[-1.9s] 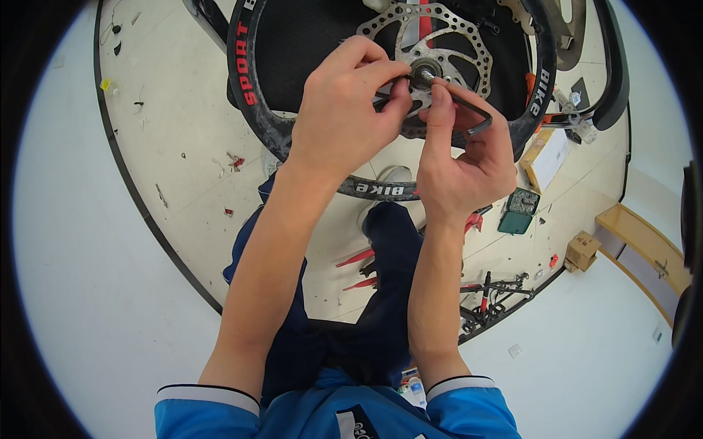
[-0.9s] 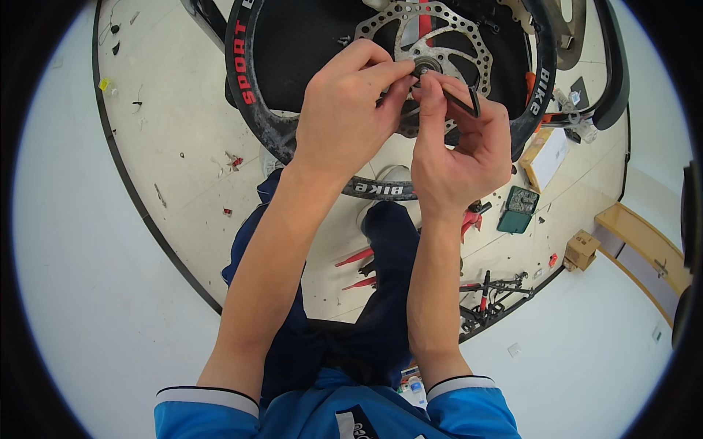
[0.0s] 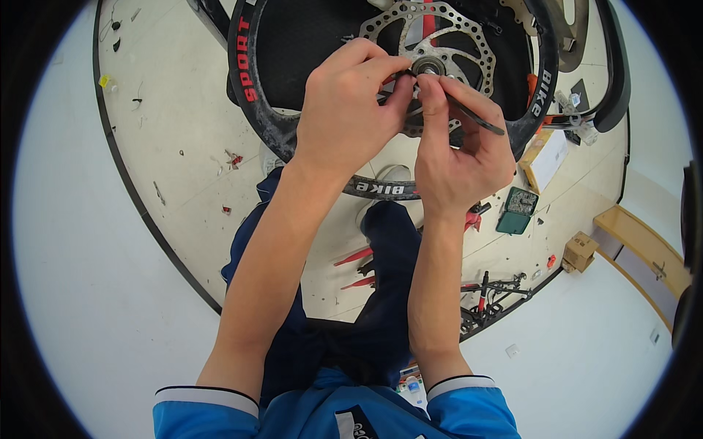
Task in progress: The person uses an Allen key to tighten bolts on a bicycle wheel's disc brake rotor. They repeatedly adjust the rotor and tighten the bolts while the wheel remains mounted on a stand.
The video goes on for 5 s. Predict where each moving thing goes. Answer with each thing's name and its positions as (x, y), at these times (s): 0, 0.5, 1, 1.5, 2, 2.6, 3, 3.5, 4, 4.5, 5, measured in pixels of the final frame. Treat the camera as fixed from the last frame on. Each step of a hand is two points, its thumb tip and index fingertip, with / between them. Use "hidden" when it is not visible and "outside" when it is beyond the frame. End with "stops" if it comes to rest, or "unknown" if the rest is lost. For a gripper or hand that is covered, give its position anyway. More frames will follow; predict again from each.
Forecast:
black L-shaped Allen key: (461, 109) (460, 107) (447, 97) (447, 93) (440, 85) (439, 83) (453, 91) (438, 99) (429, 89) (421, 92) (444, 77)
left hand: (404, 81)/(407, 63) (409, 79)/(413, 64) (401, 78)/(409, 61) (406, 81)/(407, 68) (402, 78)/(410, 65) (399, 77)/(416, 64) (404, 81)/(423, 63) (406, 83)/(421, 65) (408, 86)/(411, 66) (415, 90)/(414, 74) (412, 92)/(415, 68)
right hand: (420, 83)/(439, 84) (422, 79)/(442, 69) (421, 86)/(435, 71) (418, 81)/(428, 66) (423, 86)/(428, 65) (413, 86)/(426, 71) (419, 82)/(442, 70) (421, 83)/(436, 76) (403, 102)/(430, 65) (390, 99)/(421, 80) (465, 83)/(468, 66)

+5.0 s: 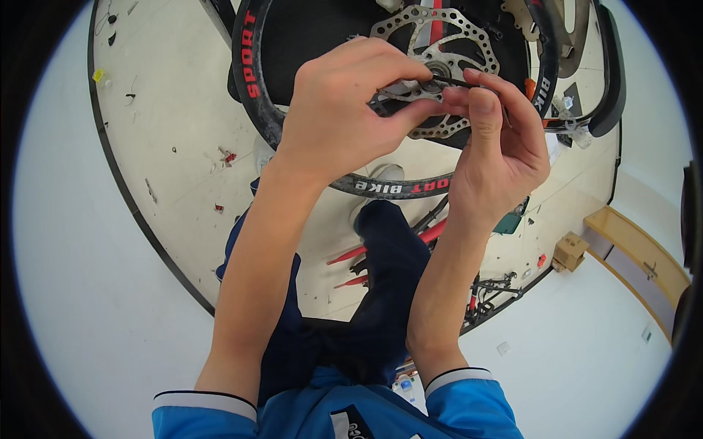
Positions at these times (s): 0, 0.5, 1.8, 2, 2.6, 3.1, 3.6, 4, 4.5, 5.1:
black L-shaped Allen key: (453, 82) hidden hidden hidden (397, 135) (407, 73) (432, 97) (431, 95) (443, 116) (420, 92)
left hand: (418, 94)/(423, 71) (390, 63)/(394, 52) (393, 78)/(401, 71) (389, 78)/(400, 73) (378, 57)/(360, 49) (380, 61)/(361, 79) (374, 71)/(357, 79) (389, 81)/(395, 67) (411, 83)/(419, 68) (386, 32)/(367, 37)
right hand: (473, 89)/(476, 72) (491, 90)/(492, 83) (410, 79)/(403, 78) (413, 80)/(397, 80) (410, 79)/(388, 83) (403, 80)/(389, 92) (430, 101)/(419, 106) (422, 94)/(422, 92) (421, 94)/(428, 87) (419, 103)/(426, 115)

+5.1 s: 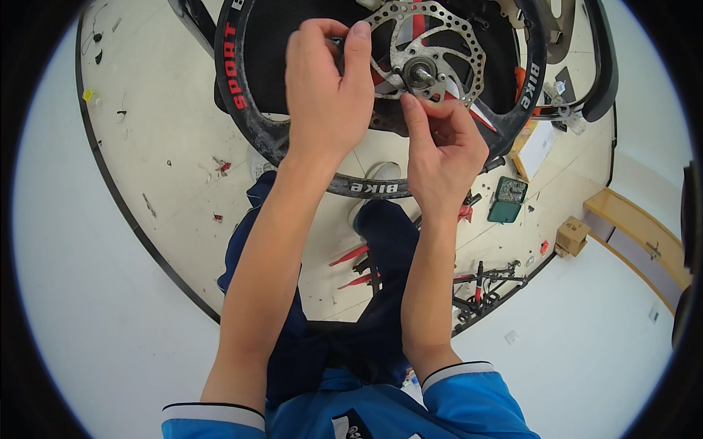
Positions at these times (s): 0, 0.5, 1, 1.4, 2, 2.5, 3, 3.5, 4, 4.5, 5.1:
black L-shaped Allen key: (408, 90) (405, 92) (401, 86) (464, 112) (480, 113) (466, 111) (465, 113) (481, 113) (472, 110) stops
small rotor bolt: (336, 41) (336, 41) (336, 41) (336, 41) (331, 36) (420, 89) (416, 91) (405, 82) (408, 93) stops
left hand: (369, 32)/(350, 38) (366, 30)/(367, 62) (364, 24)/(373, 59) (328, 30)/(334, 29) (321, 35)/(313, 26) (406, 95)/(404, 87) (402, 97)/(401, 88) (389, 85)/(397, 76) (396, 95)/(401, 59) stops
right hand: (407, 101)/(416, 112) (400, 99)/(402, 113) (396, 98)/(399, 112) (460, 119)/(460, 130) (482, 116)/(475, 125) (465, 113)/(461, 122) (468, 111)/(461, 122) (477, 110)/(472, 119) (473, 110)/(466, 116) (471, 110)/(465, 115) (489, 113)/(483, 106)

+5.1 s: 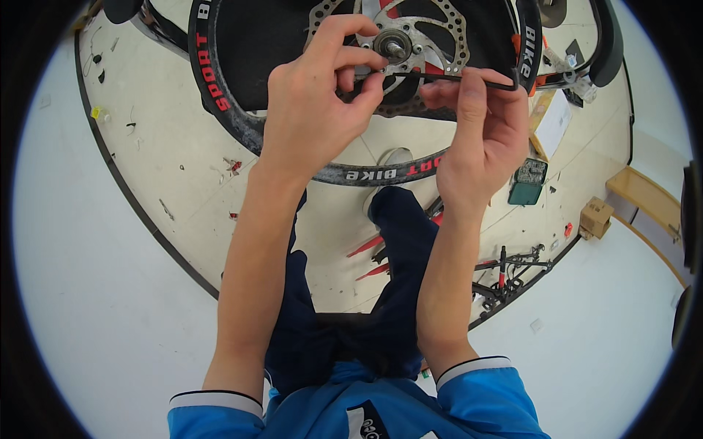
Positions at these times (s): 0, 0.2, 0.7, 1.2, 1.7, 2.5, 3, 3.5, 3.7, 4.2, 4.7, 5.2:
black L-shaped Allen key: (456, 79) (449, 76) (436, 78) (433, 89) (437, 102) (420, 83) (449, 89) (420, 94) (418, 84) (410, 76) (401, 77) hidden
left hand: (375, 75)/(375, 36) (376, 75)/(376, 36) (377, 77)/(378, 36) (380, 77)/(384, 39) (383, 78)/(388, 64) (374, 76)/(390, 61) (383, 77)/(393, 65) (379, 80)/(390, 66) (379, 80)/(396, 67) (369, 80)/(390, 65) (380, 88)/(388, 67) (384, 92)/(390, 70)
right hand: (474, 79)/(468, 74) (468, 78)/(459, 70) (442, 81)/(448, 70) (415, 87)/(426, 70) (392, 85)/(410, 67) (397, 86)/(407, 55) (407, 77)/(432, 60) (388, 87)/(411, 66) (393, 87)/(402, 56) (398, 82)/(411, 50) (393, 95)/(403, 62) (378, 85)/(403, 81)

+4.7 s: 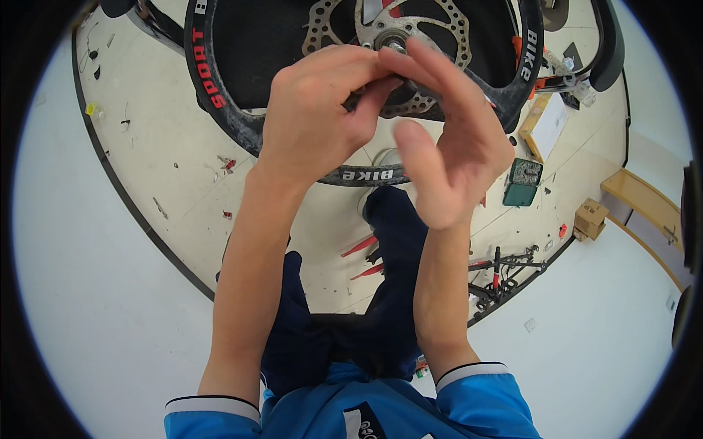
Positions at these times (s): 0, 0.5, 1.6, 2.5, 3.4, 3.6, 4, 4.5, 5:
black L-shaped Allen key: (404, 77) hidden (401, 76) (426, 96) (398, 83) (396, 86) (464, 93) (467, 94) (465, 80)
small rotor bolt: (307, 25) (307, 25) (307, 25) (307, 25) hidden hidden hidden (283, 28) (412, 78)
left hand: (381, 87)/(389, 66) (384, 92)/(392, 69) (356, 64)/(361, 52) (381, 79)/(380, 56) (354, 14)/(346, 27) (351, 15)/(343, 31) (301, 25)/(299, 16) (289, 38)/(280, 28) (402, 84)/(406, 76)
right hand: (395, 95)/(407, 61) (381, 84)/(407, 81) (394, 83)/(400, 83) (406, 89)/(421, 84) (398, 93)/(410, 116) (393, 93)/(404, 115) (464, 96)/(455, 108) (470, 91)/(460, 88) (468, 85)/(458, 83)

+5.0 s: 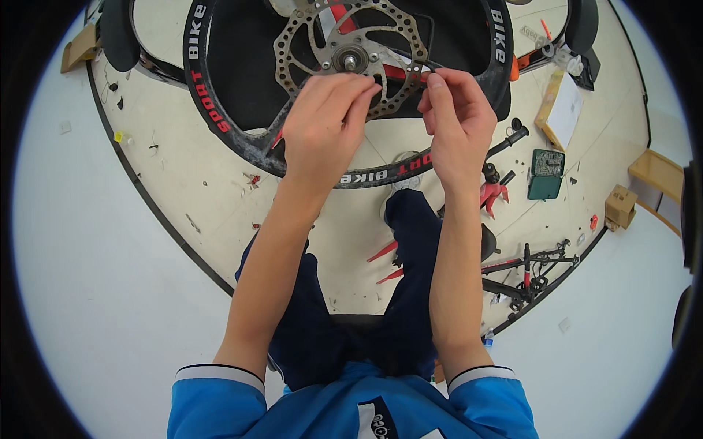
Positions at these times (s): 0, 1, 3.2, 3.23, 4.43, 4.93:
black L-shaped Allen key: (431, 75) (421, 77) (446, 75) (439, 75) (415, 77) (425, 76)
right hand: (433, 78)/(426, 79) (421, 81)/(417, 78) (465, 59)/(471, 60) (461, 59)/(466, 59) (424, 72)/(434, 65) (450, 66)/(447, 64)

